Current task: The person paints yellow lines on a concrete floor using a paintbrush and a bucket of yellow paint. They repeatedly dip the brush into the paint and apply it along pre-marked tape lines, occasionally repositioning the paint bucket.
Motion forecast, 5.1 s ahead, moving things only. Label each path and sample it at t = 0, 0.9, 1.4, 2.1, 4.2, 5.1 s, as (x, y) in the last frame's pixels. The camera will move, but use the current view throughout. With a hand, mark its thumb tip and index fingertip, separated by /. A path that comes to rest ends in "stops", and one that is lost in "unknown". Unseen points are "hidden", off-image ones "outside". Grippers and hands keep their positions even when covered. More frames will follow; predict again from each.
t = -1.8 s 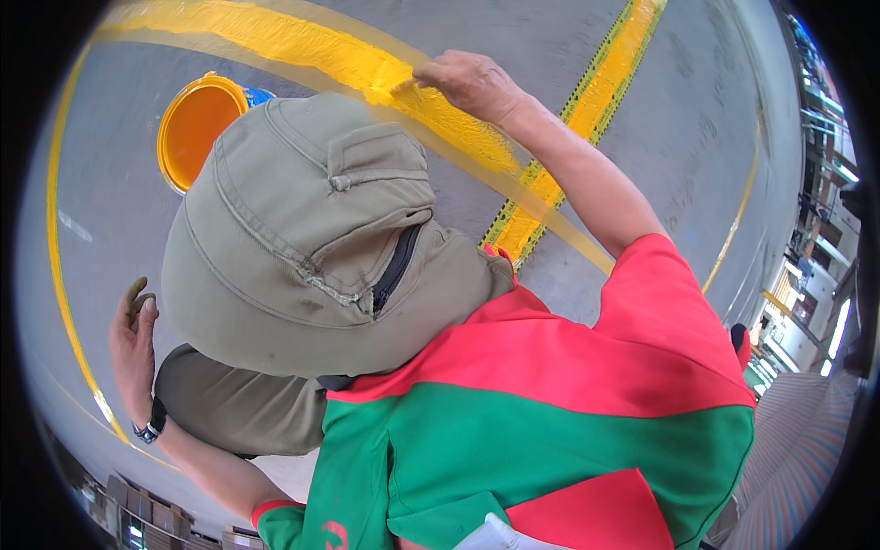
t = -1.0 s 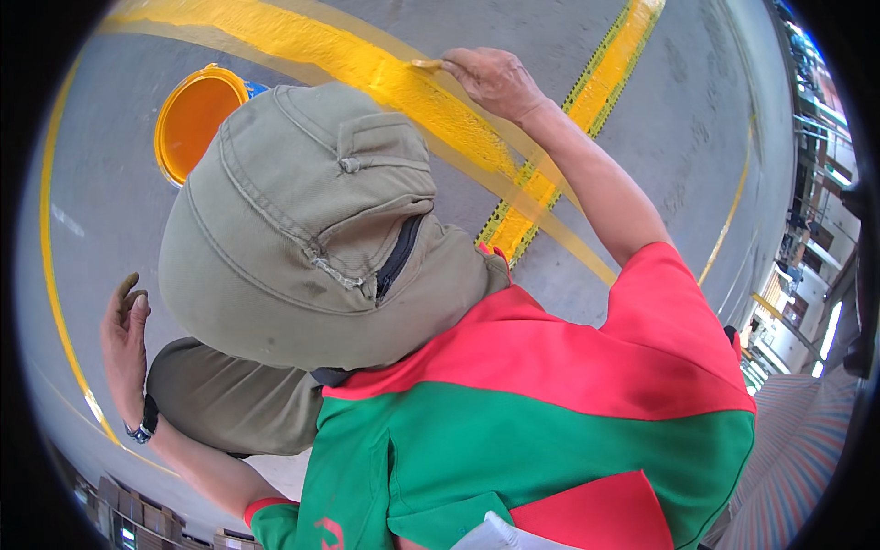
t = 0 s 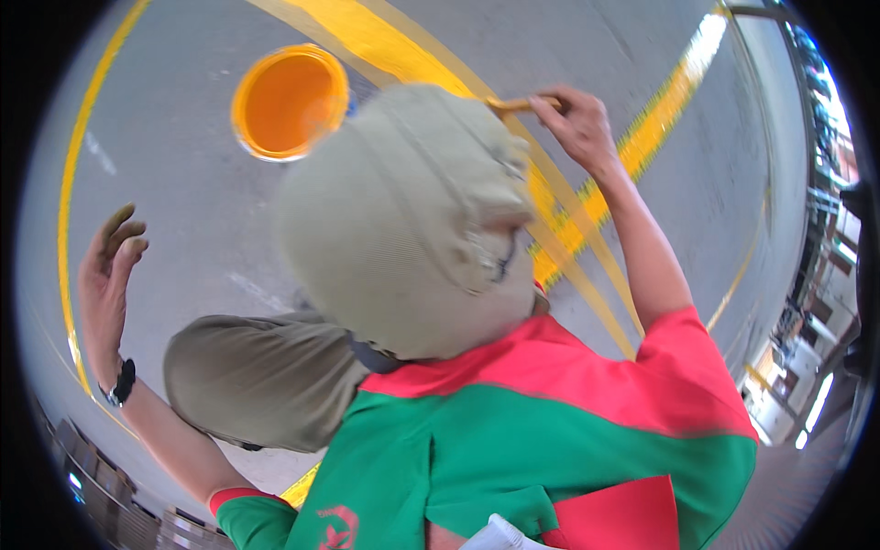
wooden-handled paintbrush: (516, 106) (615, 171) (676, 271) (594, 261) (583, 248) (530, 230)
left hand: (128, 242)/(126, 212) (230, 130)/(229, 130) (207, 155)/(194, 134) (200, 276)/(179, 251) (273, 548)/(238, 546) (324, 392)/(299, 374)
right hand: (535, 101)/(537, 98) (658, 222)/(643, 220) (729, 320)/(711, 328) (639, 255)/(627, 261) (630, 252)/(615, 249) (581, 208)/(567, 212)

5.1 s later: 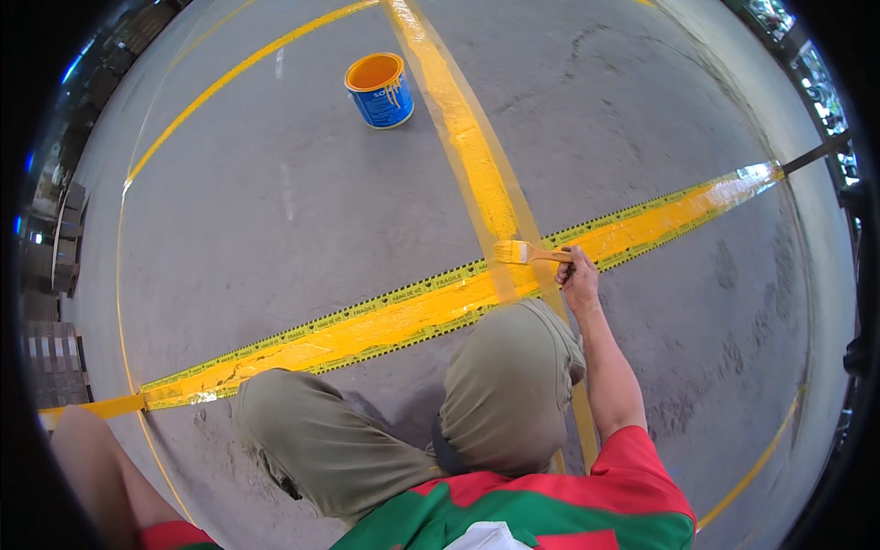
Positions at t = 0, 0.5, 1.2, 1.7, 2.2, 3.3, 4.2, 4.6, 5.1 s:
wooden-handled paintbrush: (529, 253) (532, 255) (550, 275) (570, 340) (568, 331) (507, 201) (514, 212) (406, 215) (407, 202)
blue bucket of yellow paint: (380, 91) (380, 91) (380, 91) (384, 92) (382, 91) (409, 214) stops
left hand: (315, 219)/(314, 202) (299, 219)/(307, 190) (292, 96)/(298, 100) (349, 101)/(353, 103) (347, 94)/(350, 96) (354, 204)/(357, 208) (295, 252)/(303, 239) (321, 317)/(325, 306) (360, 417)/(375, 398)
right hand: (576, 246)/(565, 250) (580, 250)/(567, 253) (594, 276)/(581, 277) (611, 341)/(599, 342) (609, 333)/(596, 334) (514, 193)/(512, 188) (528, 212)/(532, 202) (405, 207)/(405, 200) (414, 185)/(412, 178)

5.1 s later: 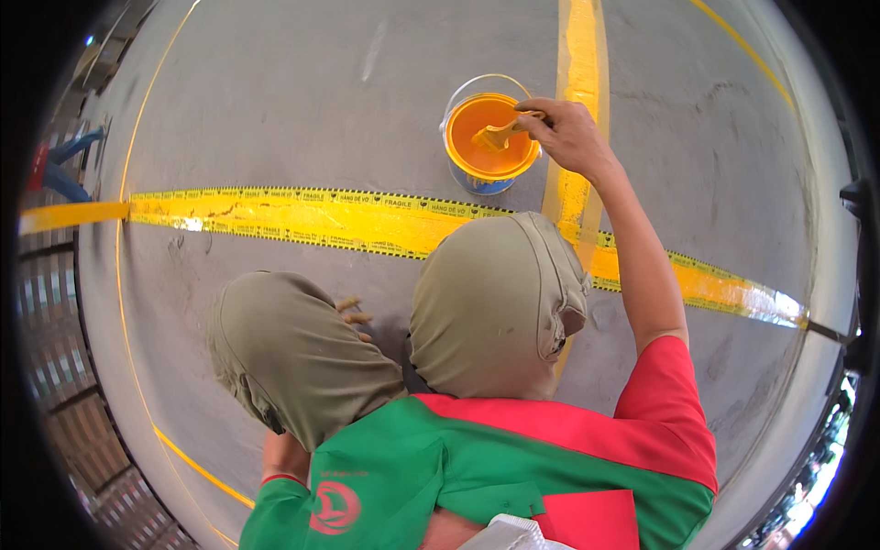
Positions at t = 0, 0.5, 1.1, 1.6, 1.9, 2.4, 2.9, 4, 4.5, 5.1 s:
wooden-handled paintbrush: (506, 131) (531, 148) (528, 162) (590, 217) (587, 171) (591, 229) (582, 180) (595, 193) (598, 215) (592, 197)
left hand: (342, 315)/(364, 300) (229, 193)/(233, 181) (312, 174)/(322, 150) (304, 165)/(312, 146) (299, 164)/(307, 147) (312, 159)/(318, 144) (308, 161)/(313, 145) (335, 157)/(340, 139) (318, 165)/(324, 144) (312, 166)/(320, 145)
right hand: (524, 119)/(524, 111) (589, 153)/(569, 161) (578, 192)/(570, 180) (615, 210)/(612, 206) (602, 163)/(603, 156) (605, 227)/(603, 221) (594, 188)/(592, 182) (614, 178)/(618, 181) (609, 200)/(612, 205) (606, 198)/(607, 199)

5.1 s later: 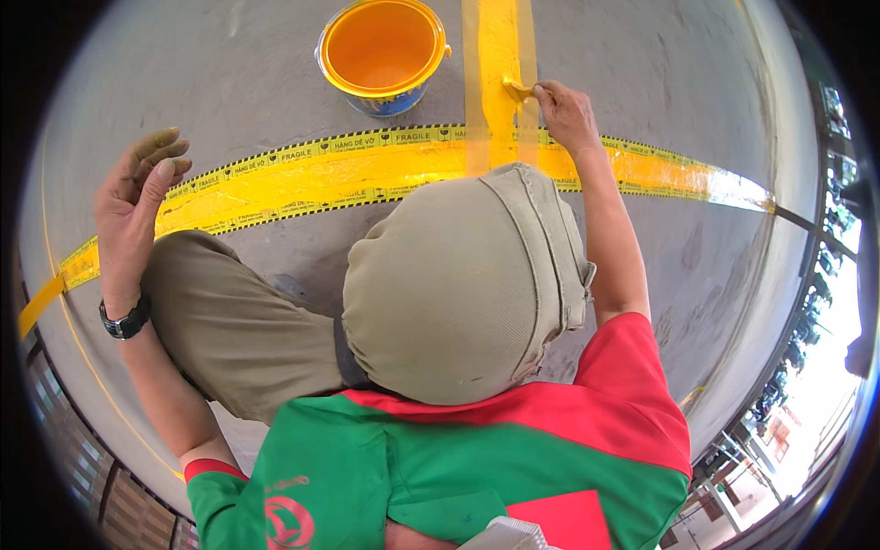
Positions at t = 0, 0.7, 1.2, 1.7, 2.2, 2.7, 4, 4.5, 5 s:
wooden-handled paintbrush: (524, 91) (509, 72) (525, 29) (535, 11) (528, 27) (531, 1) (533, 41) (530, 61) (530, 119)
right hand: (541, 89)/(543, 91) (523, 76)/(520, 70) (537, 30)/(536, 25) (547, 14)/(547, 13) (544, 6)/(546, 11) outside/(543, 0) (552, 34)/(553, 41) (547, 49)/(550, 52) (544, 114)/(546, 116)

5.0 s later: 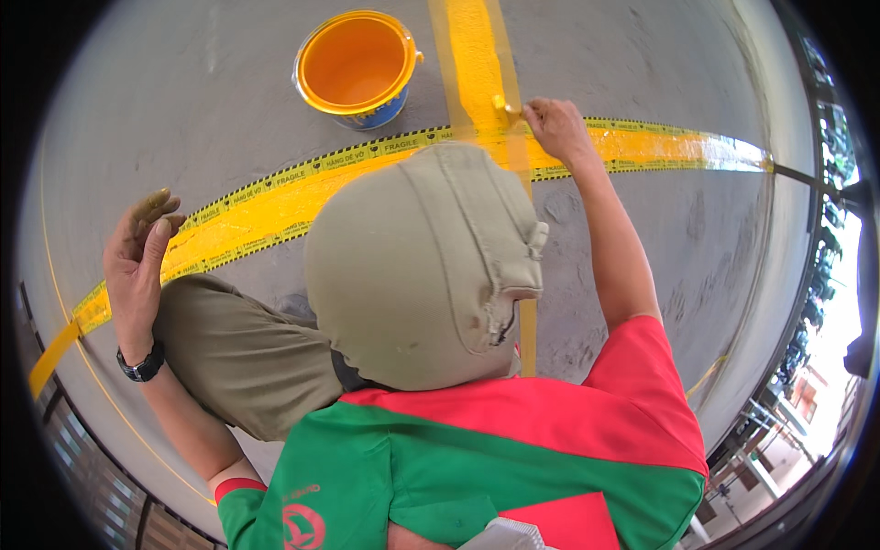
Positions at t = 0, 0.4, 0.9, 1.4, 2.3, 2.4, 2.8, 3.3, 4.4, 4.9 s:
wooden-handled paintbrush: (513, 111) (517, 99) (503, 44) (515, 136) (526, 153) (513, 136) (493, 60) (495, 86) (518, 204) (507, 138)
left hand: (162, 221)/(165, 191) (163, 210)/(165, 184) (164, 209)/(165, 184) (168, 209)/(169, 185) (178, 193)/(179, 171) (178, 189)/(179, 167) (169, 211)/(170, 187) (178, 199)/(178, 176) (219, 158)/(227, 120) (203, 185)/(209, 157)
right hand: (526, 105)/(528, 106) (530, 96)/(532, 95) (512, 33)/(514, 29) (527, 112)/(522, 110) (542, 148)/(540, 141) (533, 124)/(532, 118) (507, 70)/(501, 64) (511, 62)/(507, 61) (533, 225)/(529, 213) (524, 133)/(525, 127)

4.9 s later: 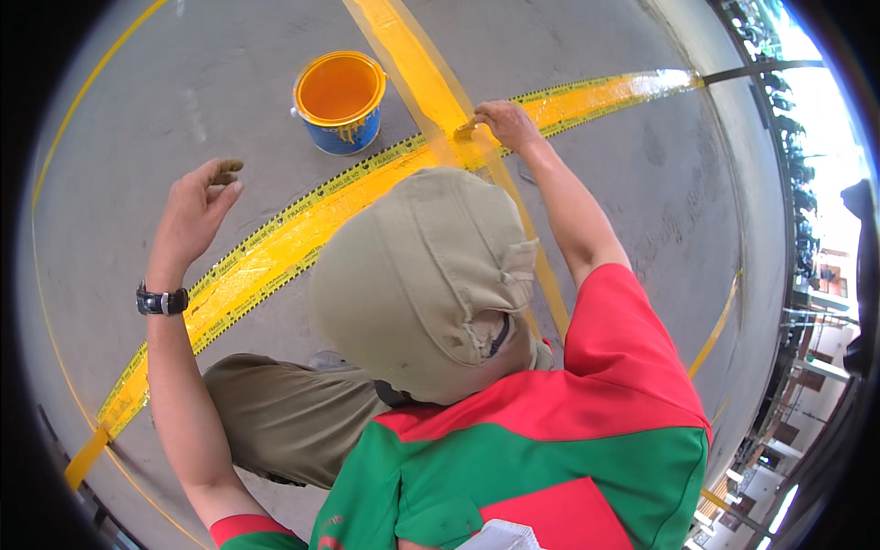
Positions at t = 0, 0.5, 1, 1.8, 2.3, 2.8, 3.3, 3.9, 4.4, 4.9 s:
wooden-handled paintbrush: (469, 126) (483, 196) (495, 212) (474, 137) (539, 197) (549, 217) (548, 136) (464, 193) (497, 176) (497, 175)
blue bucket of yellow paint: (340, 102) (340, 102) (340, 102) (340, 102) (340, 102) (332, 105) (381, 131) (455, 198) (466, 185) (459, 188)
left hand: (239, 185)/(240, 167) (500, 209)/(486, 192) (447, 165)/(433, 155) (241, 290)/(235, 264) (269, 122)/(264, 133) (273, 101)/(285, 106) (309, 140)/(321, 149) (409, 197)/(404, 210) (412, 194)/(408, 201) (400, 200)/(404, 206)
right hand: (481, 117)/(479, 113) (499, 203)/(498, 199) (503, 199)/(502, 191) (490, 157)/(484, 145) (568, 207)/(559, 202) (577, 218)/(569, 217) (592, 152)/(579, 142) (480, 182)/(472, 169) (553, 166)/(534, 178) (551, 186)/(537, 175)

